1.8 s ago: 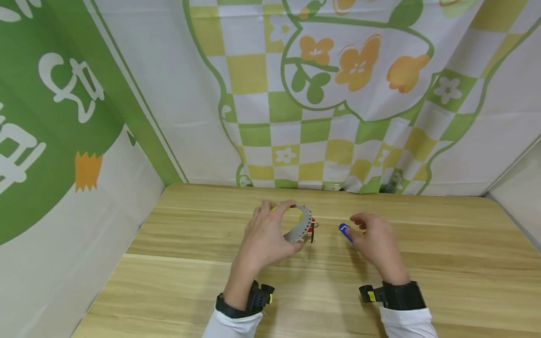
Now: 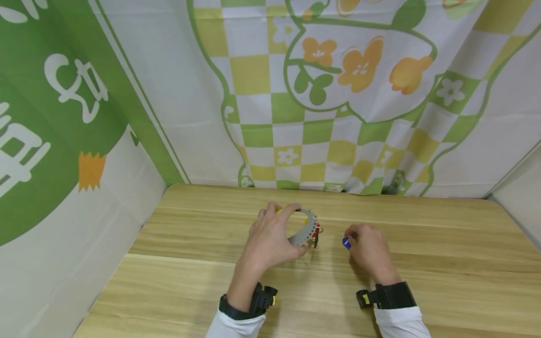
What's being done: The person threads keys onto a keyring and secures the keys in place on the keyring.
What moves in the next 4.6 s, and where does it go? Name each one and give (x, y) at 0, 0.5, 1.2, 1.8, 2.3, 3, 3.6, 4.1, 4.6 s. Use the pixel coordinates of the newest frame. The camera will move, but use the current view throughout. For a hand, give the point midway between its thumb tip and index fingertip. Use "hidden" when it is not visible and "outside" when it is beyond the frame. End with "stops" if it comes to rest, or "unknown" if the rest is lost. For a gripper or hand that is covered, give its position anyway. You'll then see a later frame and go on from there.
key with blue tag: (347, 242) (349, 246) (349, 235) (347, 228) (339, 234) (326, 245) (322, 246) (322, 248) (319, 249)
right hand: (339, 236) (340, 231) (343, 220) (341, 215) (332, 219) (321, 231) (315, 232) stops

